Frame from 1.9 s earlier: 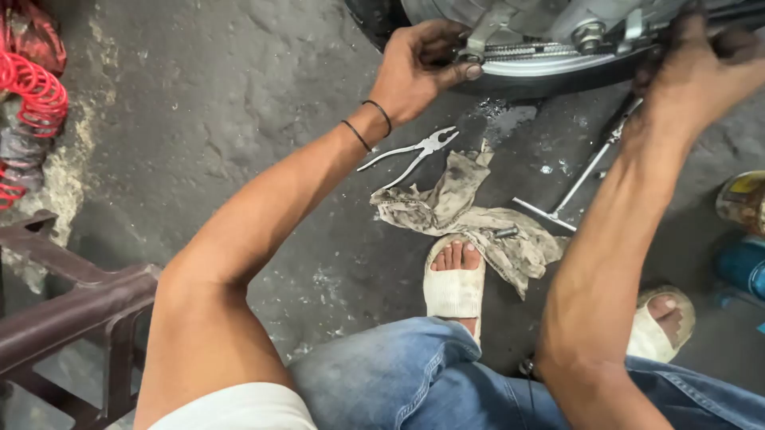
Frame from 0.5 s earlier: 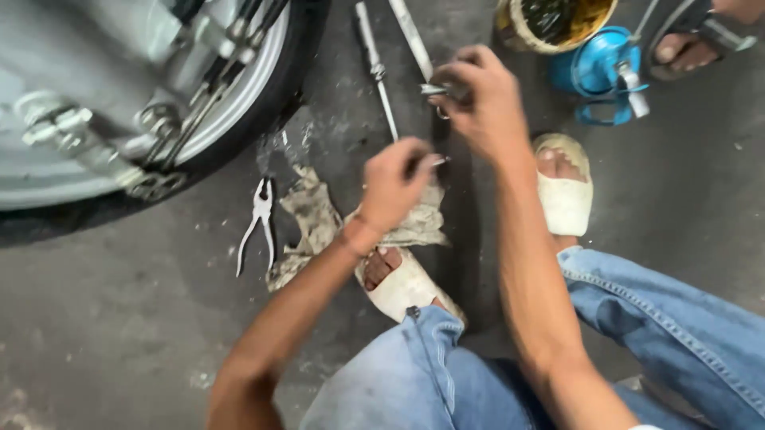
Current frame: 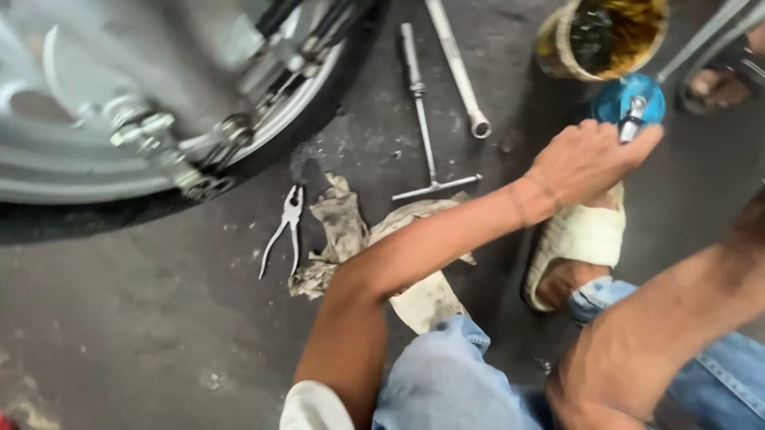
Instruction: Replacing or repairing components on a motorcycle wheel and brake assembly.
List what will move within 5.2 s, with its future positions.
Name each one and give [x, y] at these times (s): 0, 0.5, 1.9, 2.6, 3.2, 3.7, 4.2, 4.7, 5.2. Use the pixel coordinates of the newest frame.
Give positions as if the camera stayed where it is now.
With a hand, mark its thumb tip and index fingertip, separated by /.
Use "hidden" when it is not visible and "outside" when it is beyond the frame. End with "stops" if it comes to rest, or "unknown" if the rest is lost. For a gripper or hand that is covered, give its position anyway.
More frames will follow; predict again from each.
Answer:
blue oil can with long spout: [629, 105] [387, 158] [372, 159] [362, 164] [352, 166] [343, 170] [219, 346] [118, 371] [118, 371]
cylindrical metal adjuster nut: hidden hidden [458, 32] [445, 34] [428, 28] [408, 30] [398, 37] [425, 55] [381, 94]
metal drum brake lever arm: [173, 161] [173, 161] [173, 161] [173, 161] [173, 161] [173, 161] [173, 161] [173, 161] [183, 197]
left hand: [625, 148]/[644, 128] [351, 199]/[341, 205] [349, 196]/[352, 207] [347, 197]/[351, 208] [343, 199]/[351, 209] [343, 201]/[348, 212] [240, 379]/[257, 363] [172, 382]/[170, 375] [141, 182]/[134, 170]

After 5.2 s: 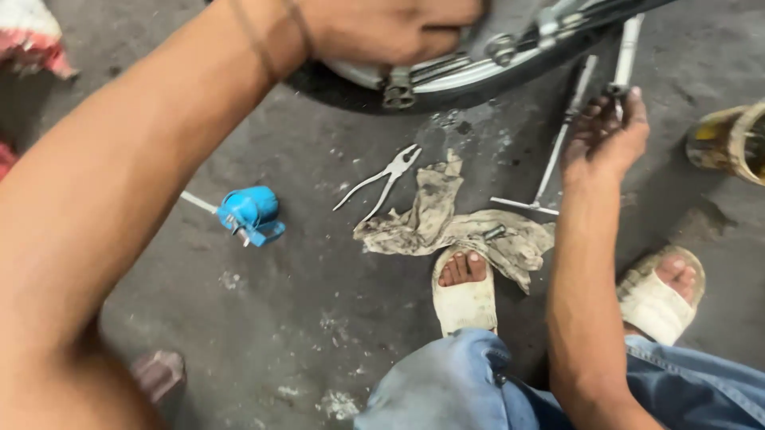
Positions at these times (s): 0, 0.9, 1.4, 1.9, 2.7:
cylindrical metal adjuster nut: [617, 92] [542, 136] [498, 161] stops
metal drum brake lever arm: [399, 84] [432, 73] [430, 79] [434, 85] hidden
left hand: [417, 47]/[423, 34] [407, 31]/[430, 2] [399, 25]/[423, 6] [416, 35]/[428, 12] [403, 69]/[407, 49]
right hand: [637, 93]/[622, 98] [435, 115]/[430, 111] [576, 77]/[563, 67] [629, 13]/[626, 30] [575, 27]/[576, 50]

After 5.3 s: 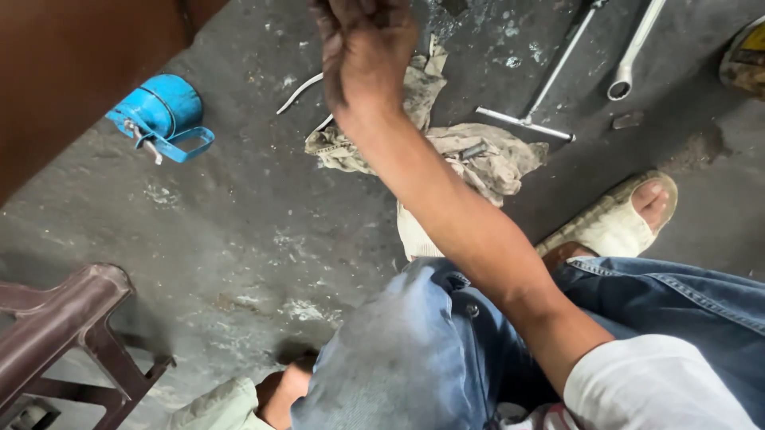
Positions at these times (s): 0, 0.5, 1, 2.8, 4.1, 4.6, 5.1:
right hand: outside outside/[381, 0] outside outside outside [406, 48]/[389, 31] [472, 151]/[473, 155]

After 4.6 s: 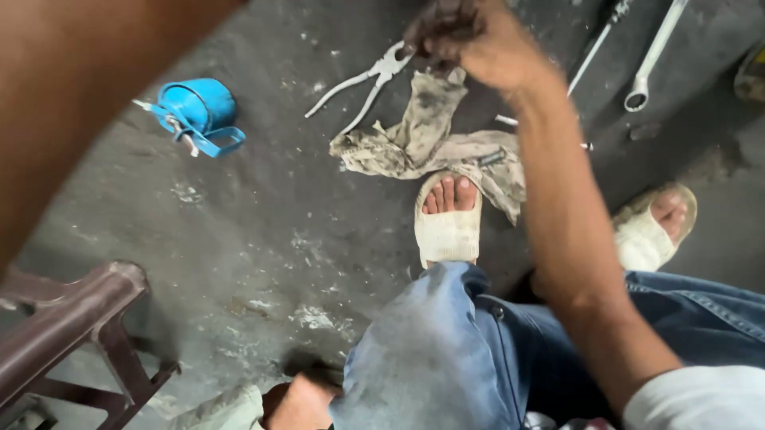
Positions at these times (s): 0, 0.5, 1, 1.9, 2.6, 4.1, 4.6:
blue oil can with long spout: [195, 109] [195, 109] [195, 109] [250, 115] [256, 123] [302, 141] [303, 141]
dirty beige rag: [430, 143] [430, 143] [430, 143] [379, 102] [356, 124] [391, 103] [391, 103]
cylindrical metal adjuster nut: [491, 158] hidden hidden hidden hidden [326, 7] [325, 4]
right hand: [432, 48]/[418, 33] [484, 151]/[485, 155] [492, 168]/[481, 160] [381, 60]/[381, 69] [308, 82]/[300, 79] outside/[362, 1] outside

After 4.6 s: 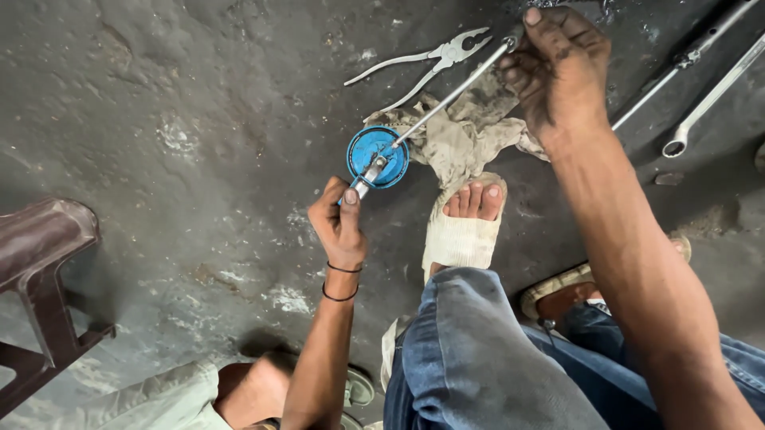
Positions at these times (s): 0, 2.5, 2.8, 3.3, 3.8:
blue oil can with long spout: [378, 156] [311, 91] stops
cylindrical metal adjuster nut: [513, 41] [645, 115] [645, 115] [645, 115] hidden
left hand: [354, 192]/[350, 209] outside outside outside outside
right hand: [532, 13]/[529, 29] outside outside outside [587, 106]/[615, 84]

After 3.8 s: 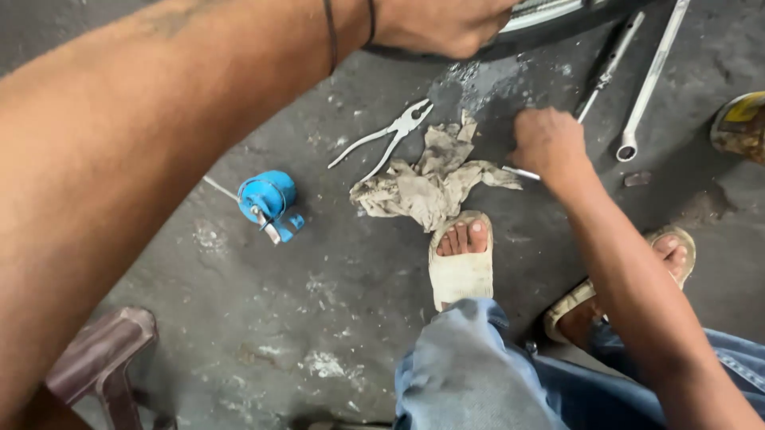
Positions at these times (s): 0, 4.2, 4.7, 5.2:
dirty beige rag: [428, 185] [428, 185] [447, 197] [513, 250]
right hand: [508, 162]/[524, 140] [416, 53]/[409, 37] [458, 215]/[443, 203] [555, 85]/[588, 87]

